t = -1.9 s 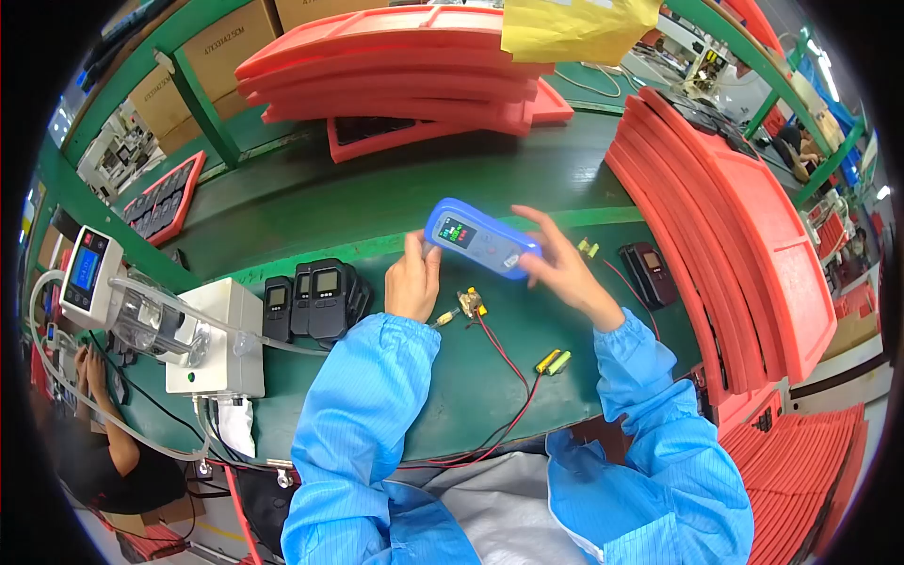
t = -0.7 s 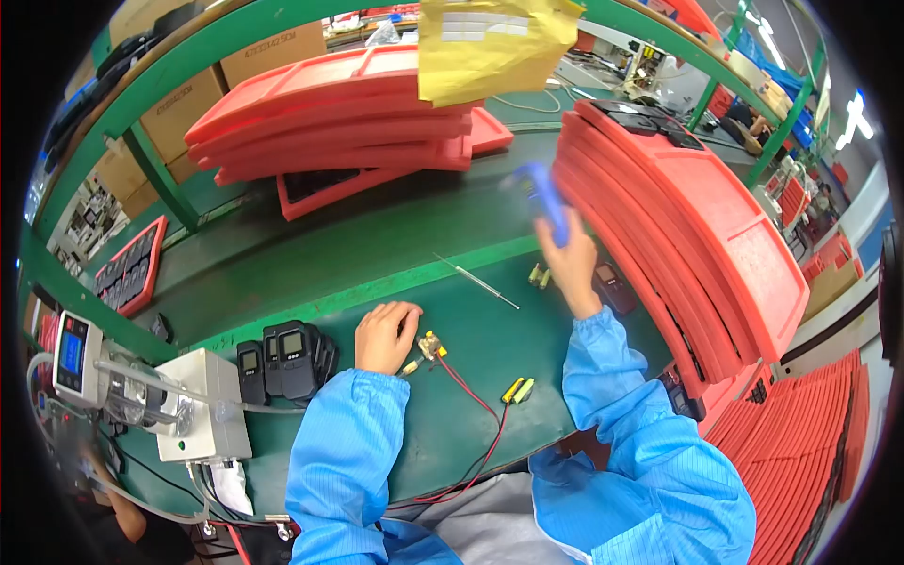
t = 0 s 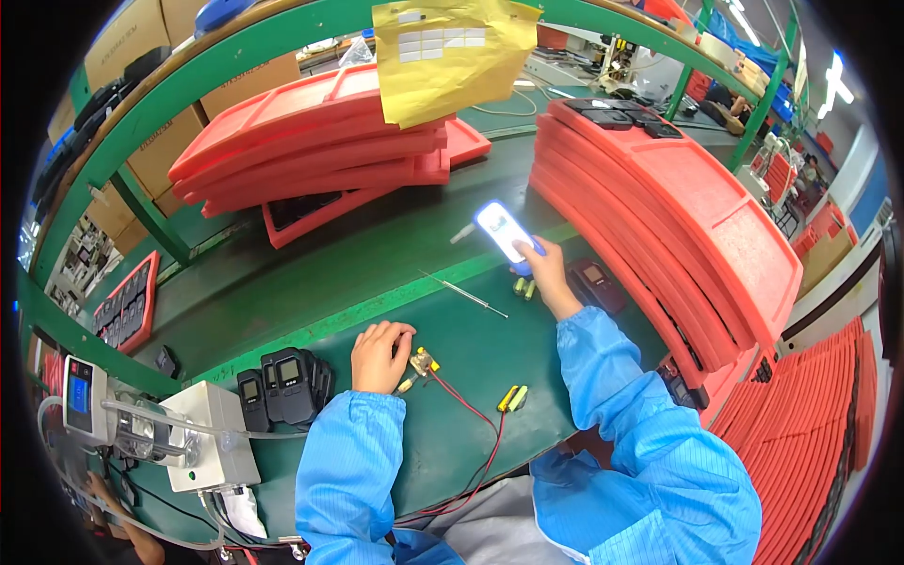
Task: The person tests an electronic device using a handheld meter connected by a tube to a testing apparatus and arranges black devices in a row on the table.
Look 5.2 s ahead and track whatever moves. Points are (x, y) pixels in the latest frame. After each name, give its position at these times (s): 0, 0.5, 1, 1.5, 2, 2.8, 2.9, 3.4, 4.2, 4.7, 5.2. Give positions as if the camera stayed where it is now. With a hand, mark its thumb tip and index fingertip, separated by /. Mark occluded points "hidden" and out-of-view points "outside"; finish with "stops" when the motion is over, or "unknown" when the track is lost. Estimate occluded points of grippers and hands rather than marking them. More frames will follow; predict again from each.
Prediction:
blue handheld meter: (507, 236) (500, 232) (559, 308) (591, 338) (433, 312) (434, 303) (433, 305) (431, 306) (439, 316) stops
clear tube with yellow tip: (263, 435) (262, 435) (265, 436) (266, 436) (267, 438) (276, 447) (280, 443) (267, 468) (263, 449) stops
small circuit board with red wire: (422, 363) (422, 363) (422, 363) (422, 363) (422, 363) (493, 408) stops
yellow and green battery pair: (513, 398) (513, 398) (513, 398) (513, 398) (513, 398) (547, 451) (553, 460) hidden hidden hidden hidden
left hand: (408, 334)/(409, 333) (408, 338)/(411, 337) (408, 337)/(410, 335) (408, 338)/(411, 335) (406, 342)/(406, 338) (482, 399)/(479, 389) (483, 403)/(482, 393) (412, 396)/(400, 368) (381, 363)/(376, 352) stops
right hand: (515, 241)/(513, 241) (512, 241)/(498, 237) (589, 343)/(522, 337) (598, 364)/(542, 362) (443, 317)/(419, 317) (435, 307)/(426, 303) (433, 309)/(424, 305) (433, 310)/(424, 301) (442, 316)/(433, 310) stops

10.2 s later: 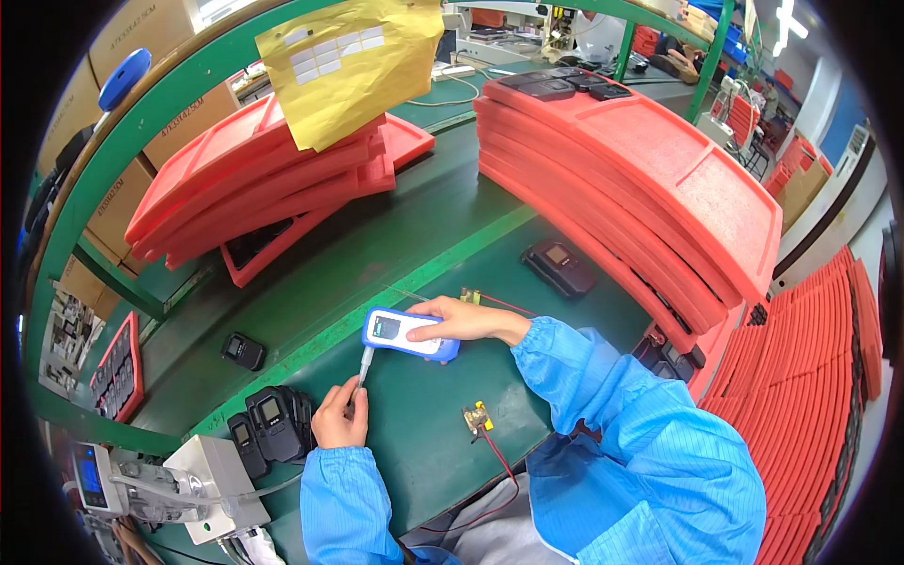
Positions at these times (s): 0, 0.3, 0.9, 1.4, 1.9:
blue handheld meter: (410, 333) (409, 333) (400, 315) stops
left hand: (361, 391)/(355, 379) (360, 391)/(355, 379) (373, 391)/(373, 385) stops
right hand: (409, 339)/(398, 325) (409, 340)/(398, 326) (408, 333)/(396, 303) stops

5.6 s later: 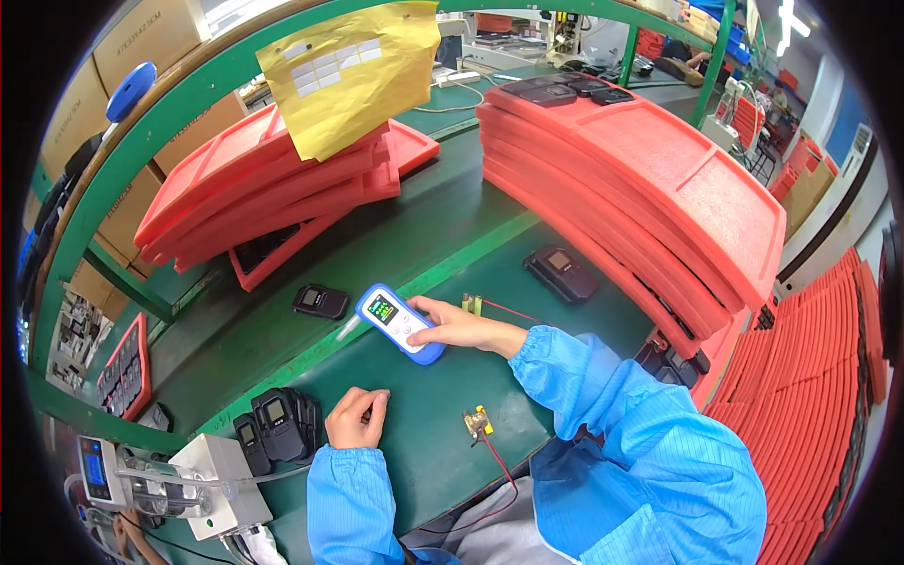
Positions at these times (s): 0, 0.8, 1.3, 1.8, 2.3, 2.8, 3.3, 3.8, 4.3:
blue handheld meter: hidden (401, 323) (400, 324) (400, 323) (399, 323) (398, 324) (363, 378) (340, 368) (330, 368)
black device with screen: (321, 301) (321, 301) (321, 301) (321, 301) (321, 301) (321, 301) (321, 301) (321, 301) (353, 278)
left hand: (382, 395)/(383, 393) (381, 395)/(383, 393) (380, 396)/(383, 393) (380, 396)/(382, 392) (379, 397)/(380, 391) (379, 396)/(381, 390) (382, 396)/(369, 382) (347, 384)/(343, 371) (336, 380)/(336, 367)

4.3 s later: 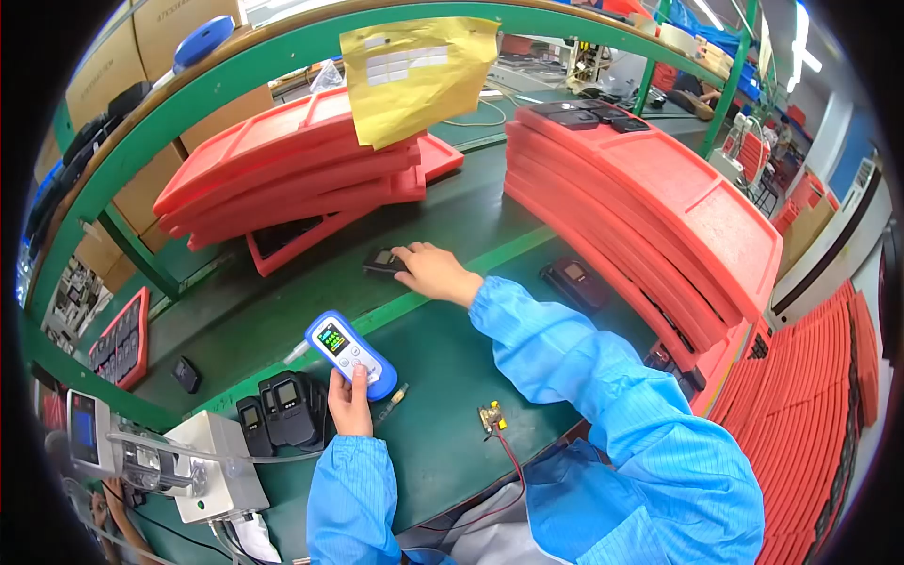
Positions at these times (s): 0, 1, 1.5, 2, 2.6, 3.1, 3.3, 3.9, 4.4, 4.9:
blue handheld meter: (350, 355) (340, 355) (340, 357) (342, 357) (343, 355) (343, 355) (343, 353) (363, 327) (357, 330) (352, 335)
black device with screen: (391, 264) (411, 358) stops
black device with screen: (186, 374) (186, 374) (186, 374) (186, 374) (186, 374) (186, 374) (186, 374) (186, 374) (200, 361) (216, 353)
left hand: (356, 366)/(355, 355) (347, 368)/(345, 360) (346, 368)/(344, 359) (347, 367)/(345, 360) (349, 369)/(345, 358) (353, 365)/(348, 361) (353, 365)/(348, 360) (365, 365)/(358, 357) (340, 381)/(333, 371) (331, 368)/(322, 361)
right hand: (399, 280)/(396, 251) (606, 547)/(561, 558) (621, 537)/(594, 560) (610, 540)/(581, 563) (570, 558)/outside outside/(431, 564) outside (241, 437)/(238, 428) (226, 378)/(218, 356) (232, 361)/(231, 341)

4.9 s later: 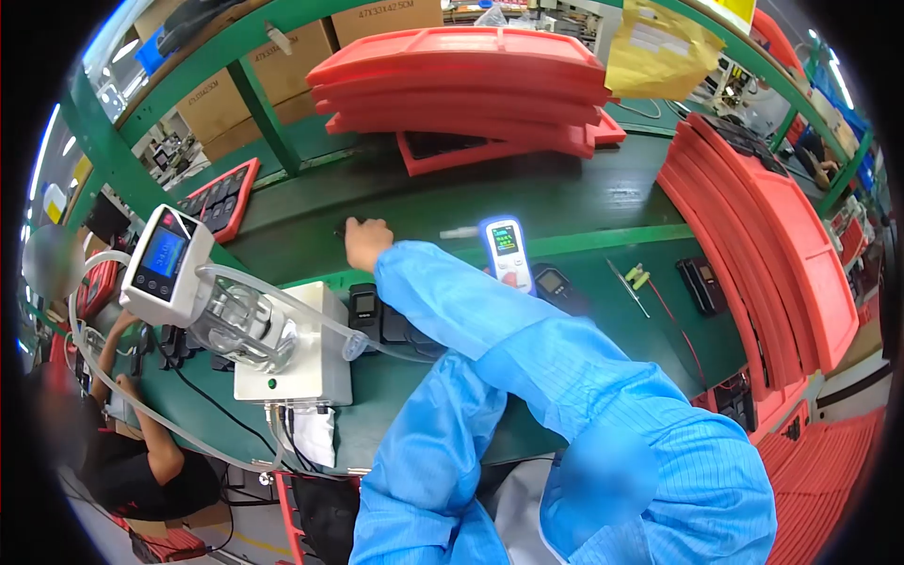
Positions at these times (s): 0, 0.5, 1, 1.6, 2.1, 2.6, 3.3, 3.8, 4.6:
black device with screen: (347, 230) (520, 197) (564, 284) stops
left hand: (474, 280)/(463, 271) (502, 278)/(496, 272) (503, 278)/(497, 272) (505, 279)/(499, 271) (502, 281)/(495, 272) (508, 283)/(501, 275) (508, 281)/(502, 272) stops
right hand: (354, 245)/(359, 226) (558, 226)/(540, 186) (580, 314)/(577, 278) (575, 317)/(574, 281) (571, 327)/(565, 283) (572, 324)/(566, 282) (610, 336)/(602, 292) (544, 457)/(539, 444) (525, 461)/(518, 452)

